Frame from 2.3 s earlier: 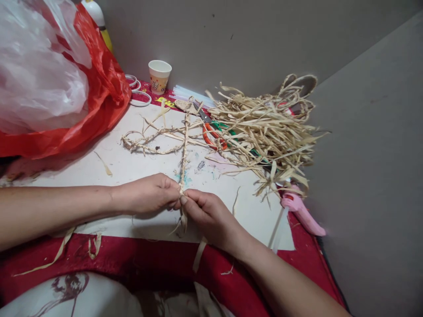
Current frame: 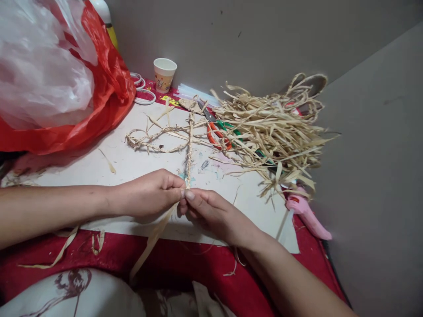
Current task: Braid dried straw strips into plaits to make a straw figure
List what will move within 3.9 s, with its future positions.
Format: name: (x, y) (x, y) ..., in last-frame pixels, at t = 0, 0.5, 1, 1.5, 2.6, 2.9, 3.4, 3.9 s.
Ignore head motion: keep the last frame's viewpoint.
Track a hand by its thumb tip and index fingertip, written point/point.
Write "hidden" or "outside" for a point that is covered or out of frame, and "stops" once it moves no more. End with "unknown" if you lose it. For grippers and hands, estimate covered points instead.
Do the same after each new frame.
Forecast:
left hand: (192, 200)/(190, 215) (184, 200)/(178, 213) (189, 214)/(191, 219) (185, 225)/(195, 220) (180, 198)/(179, 216) (183, 200)/(181, 216) (184, 200)/(176, 213) (188, 205)/(179, 218)
right hand: (185, 192)/(184, 215) (183, 195)/(196, 214) (182, 196)/(196, 221) (179, 199)/(192, 224) (181, 201)/(183, 217) (183, 202)/(182, 217) (188, 205)/(198, 221) (181, 214)/(188, 233)

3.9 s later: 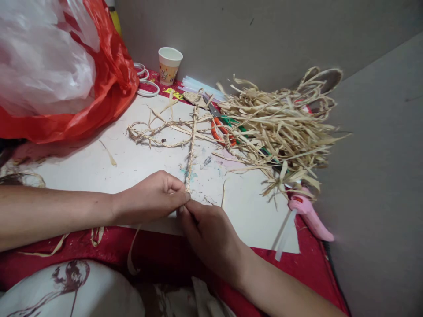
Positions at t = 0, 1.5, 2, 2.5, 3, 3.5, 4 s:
left hand: (189, 200)/(180, 213) (178, 198)/(166, 211) (166, 215)/(167, 222) unknown
right hand: (181, 209)/(188, 227) (183, 198)/(188, 217) (181, 197)/(195, 219) (183, 193)/(181, 212) (182, 193)/(181, 212) (180, 193)/(179, 213) (183, 191)/(183, 210)

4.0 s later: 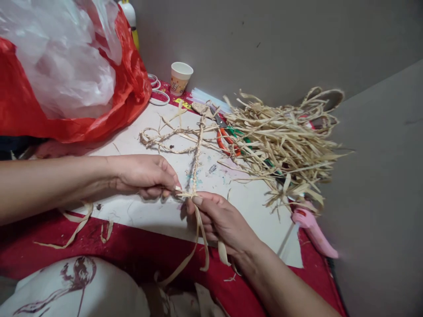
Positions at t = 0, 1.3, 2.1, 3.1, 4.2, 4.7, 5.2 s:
braided straw plait: (197, 160) (200, 169) (201, 168) (199, 165) (197, 158) stops
long dried straw strip: hidden hidden hidden (218, 51) (149, 132) (154, 129) (165, 129)
tapered dried straw strip: hidden hidden hidden (302, 9) (169, 164) stops
left hand: (180, 191)/(180, 198) (251, 86)/(250, 93) (267, 90)/(276, 87) (267, 47)/(256, 55) (164, 121)/(167, 125) (177, 114)/(174, 120) (169, 127)/(171, 130)

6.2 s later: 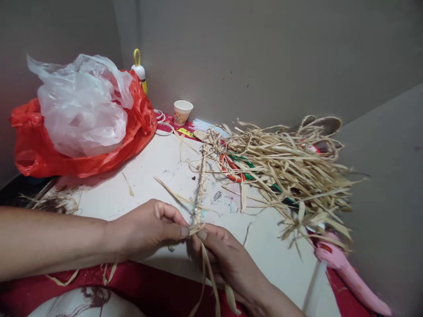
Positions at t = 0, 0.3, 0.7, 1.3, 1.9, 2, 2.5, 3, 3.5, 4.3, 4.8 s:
left hand: (200, 234)/(193, 238) (196, 228)/(187, 234) (192, 237)/(184, 235) (197, 238)/(194, 244) (199, 234)/(195, 253) (201, 235)/(195, 254) (195, 236)/(187, 251) (198, 240)/(191, 258) (199, 242)/(190, 258) (198, 235)/(193, 250) (196, 238)/(190, 254)
right hand: (195, 227)/(198, 251) (195, 228)/(198, 250) (195, 228)/(199, 251) (194, 229)/(199, 251) (196, 229)/(200, 253) (195, 231)/(198, 254) (197, 239)/(196, 253) (199, 245)/(206, 272) (195, 248)/(196, 272) (219, 246)/(225, 269) (192, 238)/(192, 254)

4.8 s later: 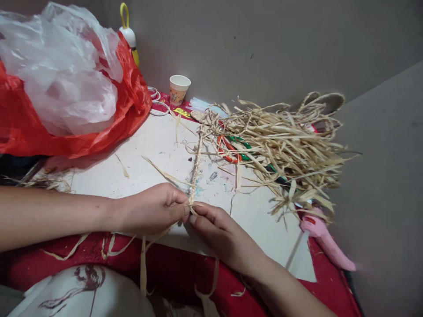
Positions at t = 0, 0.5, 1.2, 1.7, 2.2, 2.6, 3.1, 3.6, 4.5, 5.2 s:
braided straw plait: (196, 169) (194, 170) (195, 168) (196, 170) (196, 170) (193, 169) (193, 170) (192, 172) (194, 180) (195, 181)
left hand: (190, 213)/(184, 228) (184, 210)/(177, 223) (182, 221)/(184, 236) (192, 239)/(197, 236) unknown
right hand: (187, 214)/(187, 228) (189, 205)/(196, 228) (184, 205)/(196, 234) (187, 208)/(198, 237) (186, 210)/(191, 233) (185, 209)/(184, 230) (186, 209)/(190, 230) (182, 212)/(181, 228) (179, 231)/(188, 254) (186, 216)/(185, 227)

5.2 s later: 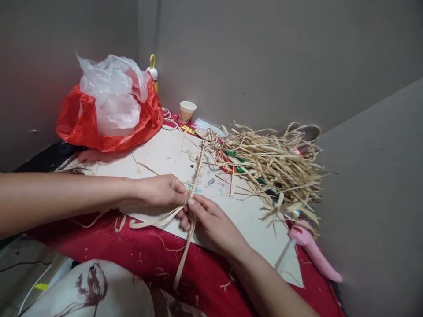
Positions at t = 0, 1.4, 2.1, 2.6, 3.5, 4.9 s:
left hand: (195, 205)/(188, 215) (181, 223)/(178, 224) (181, 247)/(183, 237) (190, 205)/(188, 216) (191, 208)/(184, 215) (193, 209)/(191, 221)
right hand: (188, 198)/(186, 210) (184, 203)/(198, 218) (190, 201)/(191, 213) (190, 202)/(192, 217) (194, 209)/(198, 225) (189, 203)/(192, 224)

